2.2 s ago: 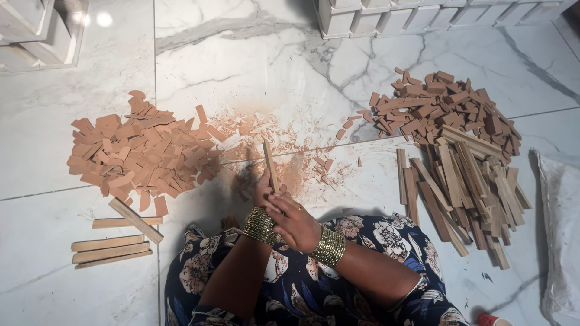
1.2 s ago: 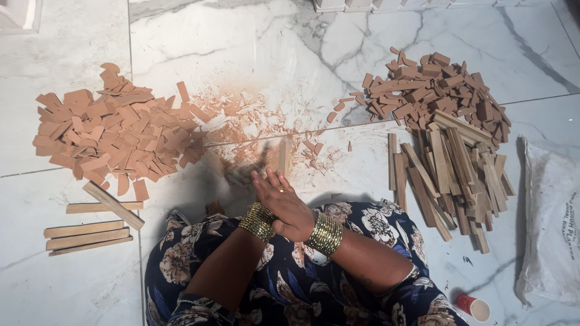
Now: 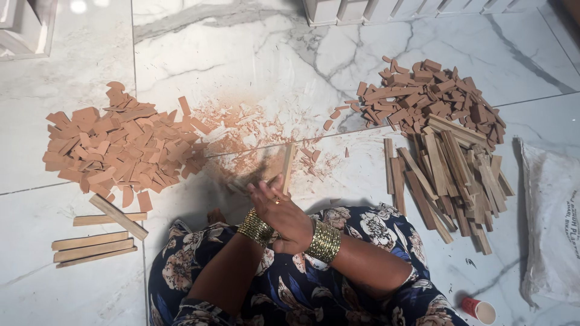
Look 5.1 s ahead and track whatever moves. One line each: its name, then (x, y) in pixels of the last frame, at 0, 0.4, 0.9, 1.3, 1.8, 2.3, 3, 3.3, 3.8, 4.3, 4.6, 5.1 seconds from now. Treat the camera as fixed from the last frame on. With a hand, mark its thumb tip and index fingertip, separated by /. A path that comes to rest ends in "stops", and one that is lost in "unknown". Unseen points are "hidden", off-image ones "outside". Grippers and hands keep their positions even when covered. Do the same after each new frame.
light wooden stick: (286, 178) (288, 176) (299, 202) (288, 183) (272, 171) (268, 163) (290, 229) (259, 170) (250, 170) (269, 180) (280, 194) (276, 201)
small piece of sandpaper: hidden hidden hidden (322, 173) (264, 194) (261, 190) (266, 184) (267, 186) (268, 188) (269, 191) (283, 174) (272, 172)
left hand: (293, 189)/(305, 174) (290, 183)/(301, 176) (297, 186)/(305, 189) (288, 181)/(292, 169) (263, 166)/(282, 162) (263, 198)/(254, 165) (269, 176)/(283, 153) (245, 154)/(265, 150) (238, 153)/(250, 146) (255, 165)/(263, 164) (271, 171)/(278, 169) (279, 179)/(284, 179)
right hand: (283, 220)/(269, 174) (274, 220)/(258, 182) (296, 174)/(298, 136) (349, 136)/(321, 141) (268, 206)/(272, 172) (271, 199)/(271, 162) (268, 198)/(275, 158) (258, 212)/(259, 174) (263, 214)/(255, 184) (269, 200)/(268, 181) (272, 183)/(277, 167) (280, 184)/(271, 169)

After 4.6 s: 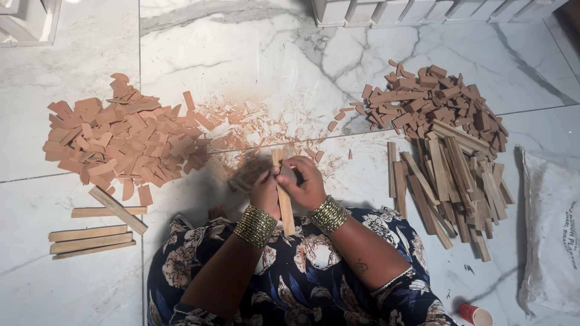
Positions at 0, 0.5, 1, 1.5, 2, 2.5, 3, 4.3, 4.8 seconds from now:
light wooden stick: (284, 193) (279, 200) (281, 199) (279, 200) (267, 188) (249, 179) (249, 176) stops
small piece of sandpaper: (289, 173) (278, 170) (280, 164) (283, 162) (265, 179) (261, 189) (268, 180) (274, 175) (280, 172)
left hand: (275, 170)/(283, 168) (283, 178)/(287, 178) (276, 172)/(284, 183) (270, 173)/(280, 179) (257, 169)/(272, 175) (234, 160)/(248, 161) (239, 159)/(244, 159) (238, 163)/(214, 169) (236, 164)/(219, 167)
right hand: (277, 182)/(283, 166) (285, 183)/(276, 167) (285, 184)/(273, 169) (290, 182)/(277, 171) (284, 189)/(271, 179) (280, 199)/(266, 186) (274, 203)/(267, 182) (275, 197)/(276, 175) (275, 200)/(273, 179)

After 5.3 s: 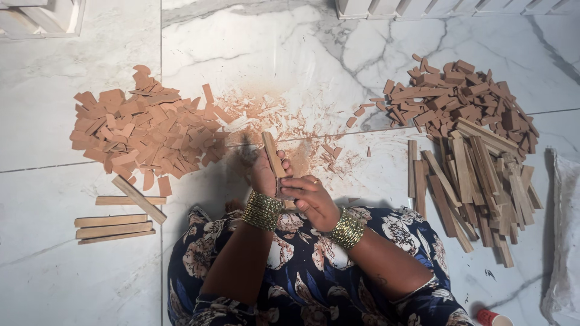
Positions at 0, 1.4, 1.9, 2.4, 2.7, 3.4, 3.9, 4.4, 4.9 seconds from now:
light wooden stick: (276, 169) (307, 181) (306, 165) (294, 155) (309, 166) (313, 173) (291, 165) (268, 153) (291, 163)
small piece of sandpaper: (284, 188) (317, 150) (297, 164) (293, 165) (318, 147) (328, 138) (297, 162) (289, 182) (296, 162)
left hand: (262, 145)/(275, 145) (300, 170)/(309, 178) (299, 166)/(307, 177) (284, 159)/(298, 170) (297, 167)/(315, 171) (300, 174)/(319, 177) (279, 165)/(297, 162) (259, 151)/(273, 144) (283, 158)/(294, 155)
right hand: (297, 205)/(283, 194) (317, 161)/(313, 147) (315, 166)/(307, 153) (313, 169)/(302, 157) (319, 163)/(312, 147) (325, 156)/(317, 146) (301, 175)/(294, 165) (299, 188)/(292, 173) (305, 180)/(295, 164)

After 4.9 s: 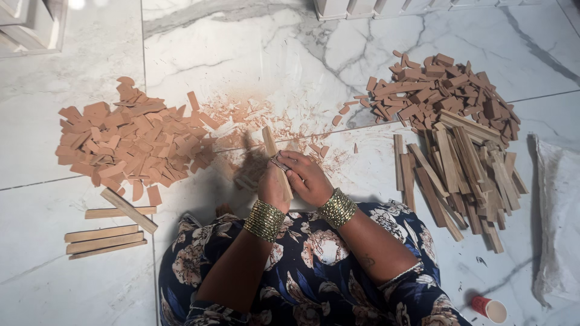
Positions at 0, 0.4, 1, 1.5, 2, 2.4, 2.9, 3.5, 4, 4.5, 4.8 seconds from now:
light wooden stick: (276, 164) (284, 170) (270, 162) (270, 163) (288, 173) (298, 176) (305, 164) (310, 167) (309, 170) (298, 171) (297, 180)
small piece of sandpaper: (279, 162) (282, 158) (271, 178) (273, 180) (281, 165) (289, 157) (316, 146) (319, 141) (316, 143) (312, 147) (291, 160)
left hand: (268, 159)/(280, 156) (275, 163)/(286, 167) (263, 159)/(275, 162) (264, 160)/(275, 162) (282, 169)/(293, 174) (296, 177)/(297, 166) (303, 181)/(297, 163) (312, 179)/(305, 163) (314, 182)/(306, 165) (295, 171)/(305, 160) (276, 161)/(287, 154)
right hand: (289, 179)/(279, 164) (293, 177)/(281, 163) (290, 182)/(278, 174) (288, 180)/(283, 174) (297, 164)/(292, 159) (301, 159)/(296, 153) (320, 142)/(317, 138) (330, 141)/(324, 135) (328, 145)/(322, 138) (313, 153)/(308, 146) (295, 178)/(290, 163)

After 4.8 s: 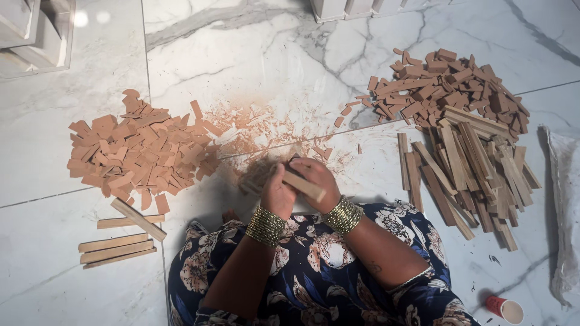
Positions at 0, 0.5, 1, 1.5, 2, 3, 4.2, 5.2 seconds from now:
light wooden stick: (300, 184) (300, 206) (295, 178) (294, 176) (293, 174) (299, 172) (297, 165) (298, 195)
small piece of sandpaper: (292, 165) (292, 166) (291, 164) (292, 161) (296, 158) (308, 156) (319, 148) (298, 160)
left hand: (278, 166)/(289, 159) (304, 172)/(307, 166) (304, 172)/(302, 169) (303, 172)/(297, 163) (305, 178)/(293, 175) (301, 176)/(290, 155) (299, 170)/(296, 158) (290, 164)/(303, 162)
right hand: (297, 182)/(291, 167) (303, 171)/(298, 158) (301, 170)/(294, 161) (300, 166)/(294, 159) (306, 161)/(302, 150) (309, 160)/(312, 143) (315, 154)/(317, 139) (304, 167)/(300, 149)

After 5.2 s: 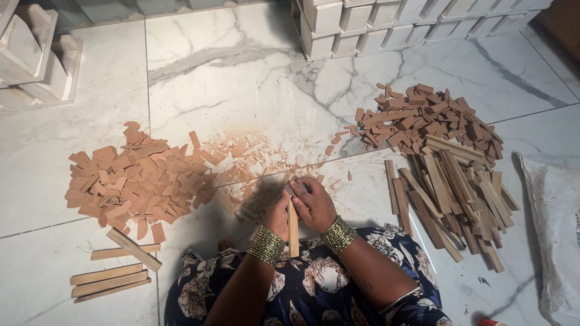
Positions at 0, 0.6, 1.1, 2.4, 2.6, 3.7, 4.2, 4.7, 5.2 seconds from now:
light wooden stick: (293, 222) (293, 226) (290, 220) (273, 201) (245, 192) (289, 219) (285, 215) stops
small piece of sandpaper: (292, 188) (294, 184) (291, 184) (276, 204) (267, 229) (289, 185) (285, 193) (291, 183) (286, 190)
left hand: (284, 192)/(297, 190) (285, 193)/(299, 200) (278, 190)/(293, 199) (255, 183)/(277, 173) (234, 179)/(247, 175) (282, 197)/(290, 201) (277, 193)/(287, 196) stops
right hand: (298, 195)/(294, 178) (296, 195)/(291, 182) (292, 196)/(286, 184) (281, 219)/(272, 207) (277, 234)/(265, 226) (290, 207)/(285, 199) (288, 208)/(283, 202) (292, 200)/(289, 195) (287, 207)/(285, 201)

